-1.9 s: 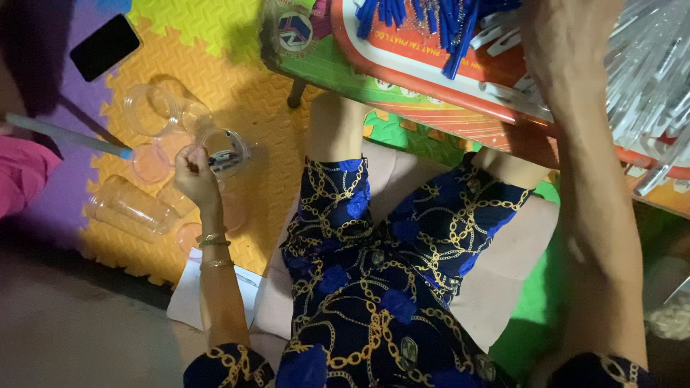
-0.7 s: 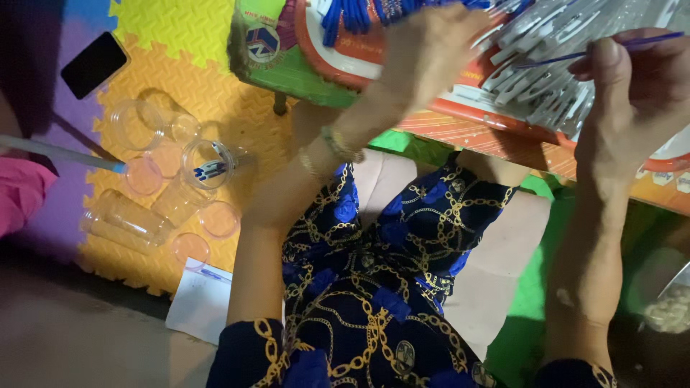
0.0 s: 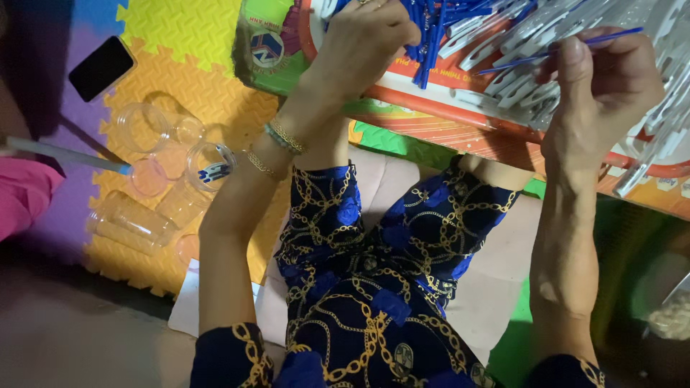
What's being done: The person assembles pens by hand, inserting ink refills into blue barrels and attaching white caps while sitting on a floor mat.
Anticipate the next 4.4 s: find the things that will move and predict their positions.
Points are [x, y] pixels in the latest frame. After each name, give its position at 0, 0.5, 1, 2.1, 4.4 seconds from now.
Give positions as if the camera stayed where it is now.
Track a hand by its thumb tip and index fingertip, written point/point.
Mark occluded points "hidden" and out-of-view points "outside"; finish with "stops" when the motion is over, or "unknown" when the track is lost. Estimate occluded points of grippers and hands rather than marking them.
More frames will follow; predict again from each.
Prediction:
thin blue ink refill: [561, 51] [546, 49] [526, 53] [519, 50] hidden
left hand: [394, 27]/[401, 46] [391, 29]/[398, 53] [416, 43]/[404, 58] [436, 71]/[444, 64] [457, 24]/[426, 34]
right hand: [570, 40]/[579, 47] [560, 37]/[569, 47] [541, 40]/[548, 50] [537, 36]/[541, 50] [448, 58]/[454, 52]

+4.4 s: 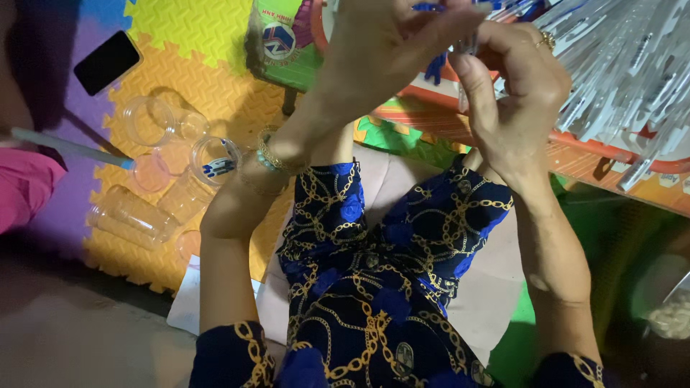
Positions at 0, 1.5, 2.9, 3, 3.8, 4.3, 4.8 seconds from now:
clear pen barrel with white clip: [466, 59] [400, 78] [426, 117] [428, 124] [440, 149] [434, 150] [437, 143]
blue pen plunger: hidden [477, 53] [460, 118] [455, 117] [494, 134] [481, 123] [482, 117]
left hand: [475, 15]/[443, 27] [404, 91]/[412, 60] [431, 125]/[445, 103] [432, 130]/[445, 110] [438, 152]/[465, 134] [439, 145]/[460, 135] [438, 160]/[457, 125]
right hand: [461, 52]/[466, 47] [502, 62]/[506, 63] [457, 124]/[462, 124] [456, 125]/[458, 118] [483, 145]/[499, 118] [485, 121]/[493, 104] [493, 111]/[496, 96]

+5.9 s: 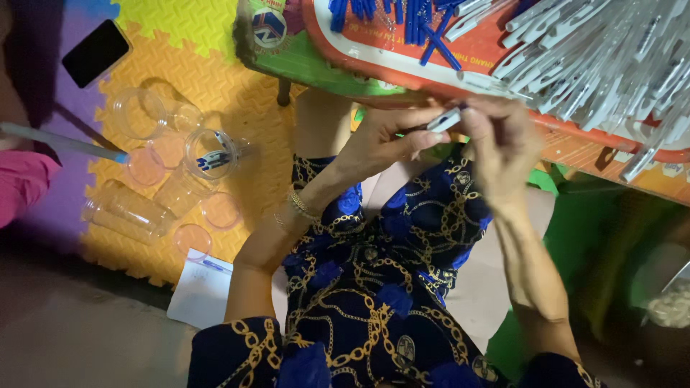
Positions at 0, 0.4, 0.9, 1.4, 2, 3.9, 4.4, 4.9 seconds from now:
clear pen barrel with white clip: [433, 125] [435, 135] [425, 155] [392, 163] [151, 145] hidden hidden hidden
blue pen plunger: [461, 107] [476, 117] [447, 139] [404, 155] [112, 147] hidden hidden hidden
left hand: [440, 139]/[453, 108] [436, 157]/[446, 120] [417, 172]/[431, 145] [388, 174]/[404, 151] [150, 142]/[147, 140] outside outside outside
right hand: [468, 109]/[470, 98] [496, 101]/[506, 98] [460, 131]/[456, 123] [410, 160]/[419, 139] [470, 62]/[466, 62] outside outside outside

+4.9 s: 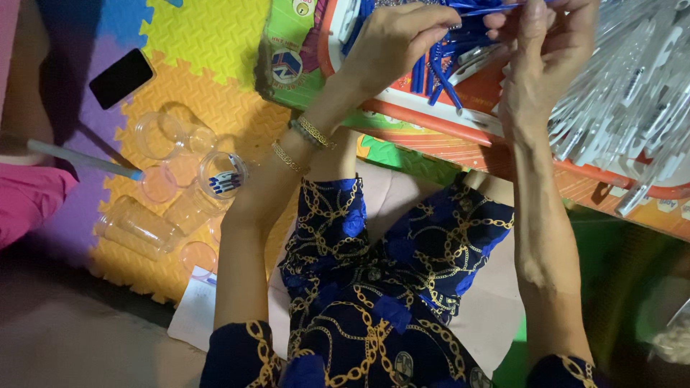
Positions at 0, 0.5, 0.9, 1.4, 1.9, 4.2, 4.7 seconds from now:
thin blue ink refill: [505, 8] [493, 14] [489, 18] [483, 31] [469, 49] [481, 40] [479, 50]
clear pen barrel with white clip: hidden hidden hidden hidden [465, 68] [462, 59] [431, 85]
left hand: [448, 26]/[454, 17] [444, 26]/[452, 19] [444, 29]/[450, 23] [452, 42]/[457, 40] [464, 61]/[456, 59] [452, 65]/[471, 33] [434, 94]/[453, 66]
right hand: [542, 4]/[541, 4] [539, 2]/[534, 2] [537, 1]/[531, 1] outside/[519, 27] [464, 76]/[481, 49] unknown

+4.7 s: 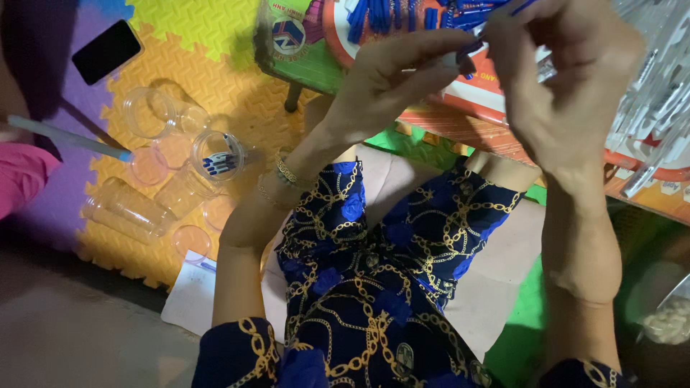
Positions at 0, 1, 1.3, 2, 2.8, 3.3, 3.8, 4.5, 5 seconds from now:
clear pen barrel with white clip: [444, 61] [369, 112] [364, 119] [390, 114] [377, 98] [367, 108] [367, 118] [374, 122] [376, 127]
blue pen plunger: hidden hidden hidden [429, 99] [411, 88] [414, 91] [420, 102] [413, 112] [426, 113]
left hand: [447, 72]/[469, 40] [371, 116]/[391, 101] [368, 125]/[382, 106] [409, 117]/[422, 103] [384, 94]/[397, 88] [385, 110]/[398, 82] [383, 123]/[397, 107] [387, 128]/[400, 108] [390, 132]/[398, 112]
right hand: [511, 14]/[504, 39] [469, 63]/[481, 56] [469, 62]/[482, 39] [445, 138]/[439, 98] [424, 94]/[425, 85] [438, 95]/[439, 88] [437, 100]/[436, 91] [437, 109]/[433, 100] [434, 106]/[438, 101]

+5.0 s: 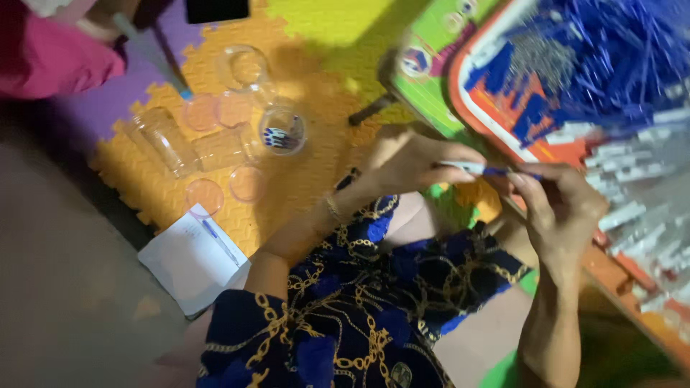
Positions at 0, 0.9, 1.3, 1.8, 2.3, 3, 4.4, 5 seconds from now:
clear pen barrel with white clip: [458, 166] [456, 171] [456, 175] [452, 178] [454, 178] [467, 181] stops
blue pen plunger: [507, 172] [496, 172] [491, 178] [491, 179] [488, 180] [500, 184] [501, 190] [491, 185]
left hand: [470, 175]/[482, 162] [462, 182]/[481, 164] [462, 187]/[482, 169] [459, 192]/[479, 172] [458, 190]/[477, 170] [471, 194]/[488, 175] [474, 199]/[493, 181] [472, 196]/[489, 181]
right hand: [518, 169]/[521, 167] [520, 169]/[520, 162] [517, 174]/[517, 172] [515, 176]/[518, 171] [510, 179]/[511, 170] [511, 179]/[516, 176] [497, 188]/[512, 183] [497, 185]/[509, 179]

